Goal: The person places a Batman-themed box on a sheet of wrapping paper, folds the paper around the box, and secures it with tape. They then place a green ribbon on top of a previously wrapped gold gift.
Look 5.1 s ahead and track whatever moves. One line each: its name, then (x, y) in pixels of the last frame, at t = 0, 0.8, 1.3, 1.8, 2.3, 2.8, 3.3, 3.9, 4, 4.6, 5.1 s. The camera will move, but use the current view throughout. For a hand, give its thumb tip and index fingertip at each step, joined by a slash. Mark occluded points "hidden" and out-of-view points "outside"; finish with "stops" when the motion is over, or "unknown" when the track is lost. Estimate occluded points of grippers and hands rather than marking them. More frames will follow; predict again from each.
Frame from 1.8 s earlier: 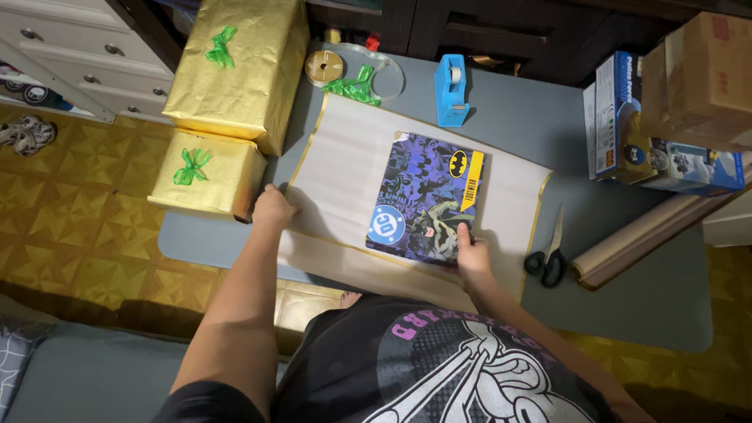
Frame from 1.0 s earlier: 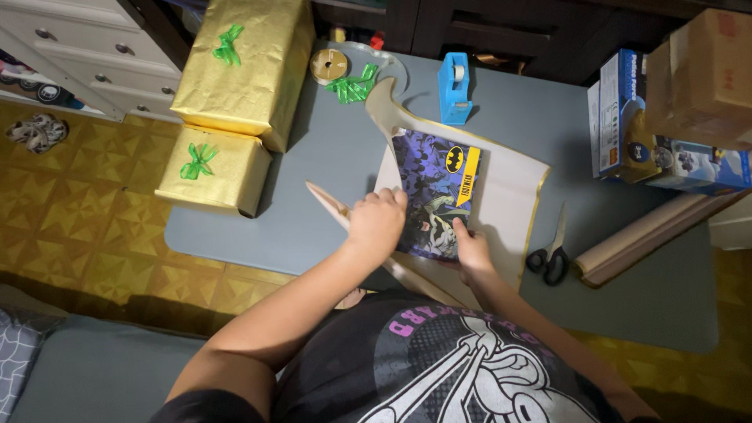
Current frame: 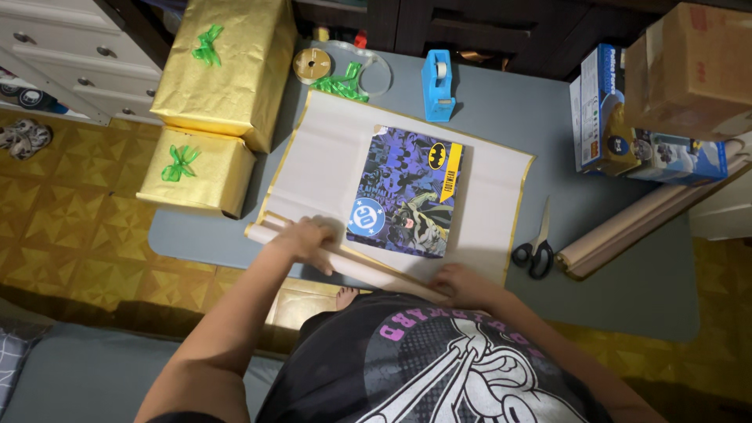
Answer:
Batman-themed box: (405, 192) (405, 192) (405, 192) (405, 192) (405, 192) (405, 192) (405, 192) (427, 147) (424, 163) (413, 194) (453, 175)
sheet of gold-edged wrapping paper: (394, 201) (391, 205) (397, 200) (402, 188) (401, 190) (399, 190) (398, 194) (408, 195) (406, 199) (400, 203) (406, 218)
left hand: (327, 276)/(330, 238) (335, 267)/(331, 258) (355, 174)/(348, 170) (368, 164)/(361, 149) (415, 210)/(418, 178) (413, 209)/(415, 177) (415, 216)/(417, 182) (403, 240)/(398, 235) (399, 246)/(392, 241) (388, 254)/(392, 251) (401, 227)/(405, 223)
right hand: (439, 305)/(433, 287) (463, 305)/(464, 300) (488, 210)/(491, 208) (430, 206)/(425, 188) (474, 146)/(466, 135) (473, 143)/(464, 136) (471, 145)/(471, 143) (458, 159)/(470, 138) (459, 164)/(470, 151) (458, 226)/(472, 222) (461, 252)/(469, 270)

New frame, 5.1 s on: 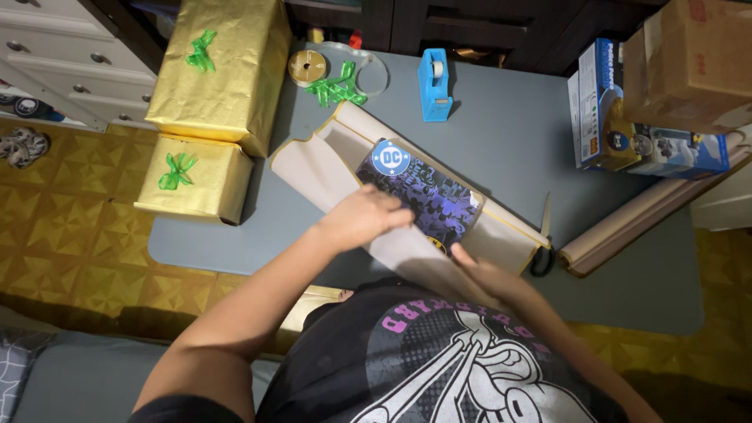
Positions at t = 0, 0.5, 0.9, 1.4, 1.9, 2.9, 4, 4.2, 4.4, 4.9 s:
sheet of gold-edged wrapping paper: (402, 217) (409, 215) (407, 212) (409, 212) (412, 208) (411, 223) (402, 218) (399, 218) (393, 218) (397, 202)
left hand: (396, 228)/(400, 224) (425, 209)/(424, 183) (431, 210)/(420, 167) (437, 213)/(432, 172) (441, 220)/(438, 172) (432, 230)/(428, 173) (407, 186)/(385, 154) (336, 193)/(291, 193) (371, 231)/(339, 236) (376, 226)/(344, 212)
right hand: (458, 251)/(466, 268) (471, 244)/(481, 246) (498, 209)/(498, 185) (496, 188)/(485, 176) (481, 169)/(482, 169) (482, 226)/(481, 213) (470, 239)/(472, 231) (468, 234)/(472, 225) (461, 227)/(463, 201) (447, 220)/(457, 187)

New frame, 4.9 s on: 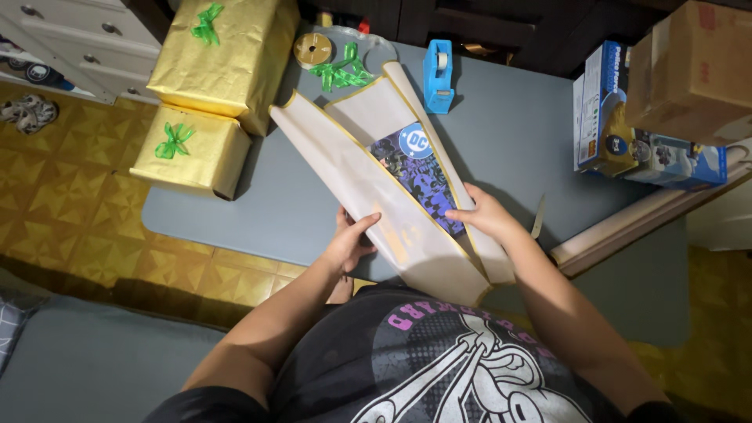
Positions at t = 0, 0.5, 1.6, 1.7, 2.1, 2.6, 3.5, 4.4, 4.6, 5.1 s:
Batman-themed box: (416, 182) (413, 177) (397, 178) (398, 180) (379, 167) (391, 174) (404, 177) (400, 172) (397, 174) (380, 172)
sheet of gold-edged wrapping paper: (399, 195) (396, 193) (390, 185) (390, 186) (402, 179) (390, 186) (397, 190) (396, 187) (393, 186) (377, 182)
left hand: (376, 216)/(346, 202) (342, 195)/(357, 198) (332, 166)/(341, 175) (342, 170)/(326, 176) (330, 178)/(312, 172) (357, 182)/(307, 159) (402, 208)/(376, 169) (428, 208)/(379, 163) (424, 209)/(376, 161) (394, 213)/(358, 149)
right hand: (448, 215)/(460, 184) (450, 206)/(448, 177) (423, 210)/(434, 180) (433, 205)/(441, 197) (492, 181)/(496, 183) (461, 192)/(466, 186) (422, 216)/(430, 194) (405, 246)/(416, 234) (427, 198)/(438, 175) (385, 217)/(405, 184)

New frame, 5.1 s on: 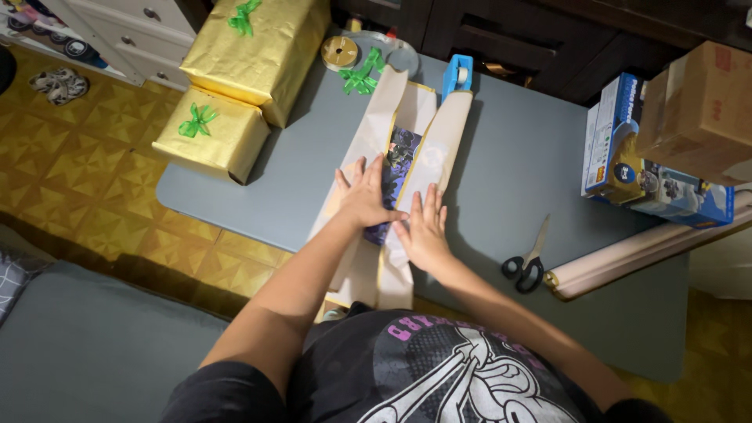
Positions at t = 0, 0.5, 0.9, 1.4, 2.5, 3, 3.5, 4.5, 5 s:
Batman-themed box: (395, 179) (362, 171) (352, 182) (366, 200) (384, 206) (387, 207) (373, 198) stops
sheet of gold-edged wrapping paper: (391, 188) (360, 185) (352, 195) (367, 209) (385, 217) (393, 210) (391, 205) (387, 202) (386, 200)
left hand: (405, 220)/(376, 154) (358, 216)/(363, 146) (341, 230)/(357, 152) (343, 244)/(364, 164) (354, 238)/(396, 179) (368, 230)/(382, 164) (292, 160)/(272, 155) (256, 205)/(259, 184) (275, 211)/(240, 175)
right hand: (396, 223)/(419, 193) (382, 204)/(387, 169) (368, 219)/(375, 183) (374, 242)/(390, 210) (430, 198)/(432, 192) (418, 217)/(421, 195) (398, 219)/(403, 191) stops

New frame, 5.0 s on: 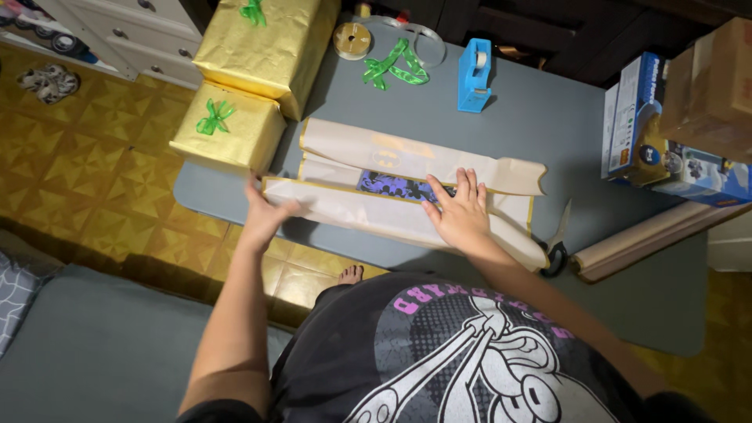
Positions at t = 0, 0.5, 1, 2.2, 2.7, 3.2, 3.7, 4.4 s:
Batman-themed box: (408, 188) (408, 188) (408, 188) (421, 198) (431, 203) (439, 195) (438, 192) (440, 205)
sheet of gold-edged wrapping paper: (411, 190) (415, 190) (415, 190) (415, 205) (423, 210) (423, 205) (427, 200) (421, 209)
left hand: (300, 205)/(263, 170) (280, 223)/(281, 208) (408, 213)/(404, 184) (355, 150)/(352, 152) (346, 141)/(342, 141) (345, 137)/(343, 140) (346, 131)/(340, 133) (411, 191)/(400, 189)
right hand: (424, 205)/(430, 177) (430, 201)/(434, 174) (432, 199)/(437, 171) (416, 253)/(410, 202) (432, 247)/(423, 206) (437, 248)/(430, 205) (485, 148)/(483, 135) (494, 180)/(491, 160)

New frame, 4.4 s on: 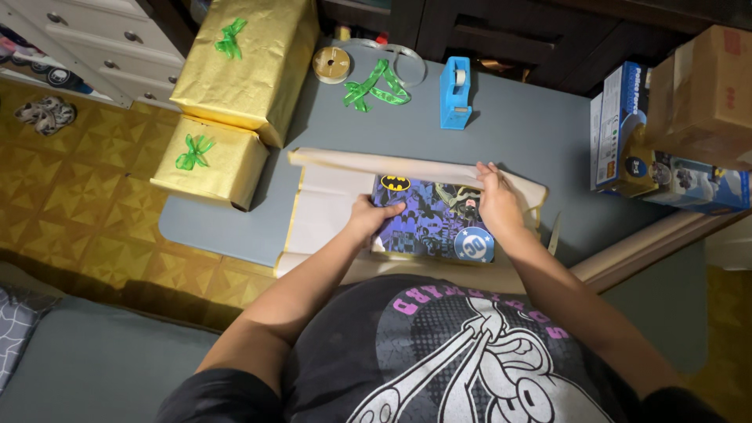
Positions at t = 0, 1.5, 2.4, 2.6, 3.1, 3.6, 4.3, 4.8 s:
Batman-themed box: (432, 217) (416, 211) (399, 199) stops
sheet of gold-edged wrapping paper: (414, 221) (406, 209) (404, 202) (403, 202) (403, 201) (403, 203) (410, 192) (407, 189)
left hand: (403, 204)/(392, 203) (397, 196)/(402, 163) (399, 190)/(394, 176) (400, 189)/(393, 175) (397, 184)/(390, 171) (396, 183)/(390, 172) (417, 172)/(384, 183) (391, 214)/(390, 179)
right hand: (485, 190)/(481, 170) (474, 198)/(451, 173) (430, 212)/(436, 187) (425, 208)/(435, 181) (427, 270)/(431, 259) (418, 275)/(421, 258) (434, 210)/(437, 207) (428, 205)/(437, 202)

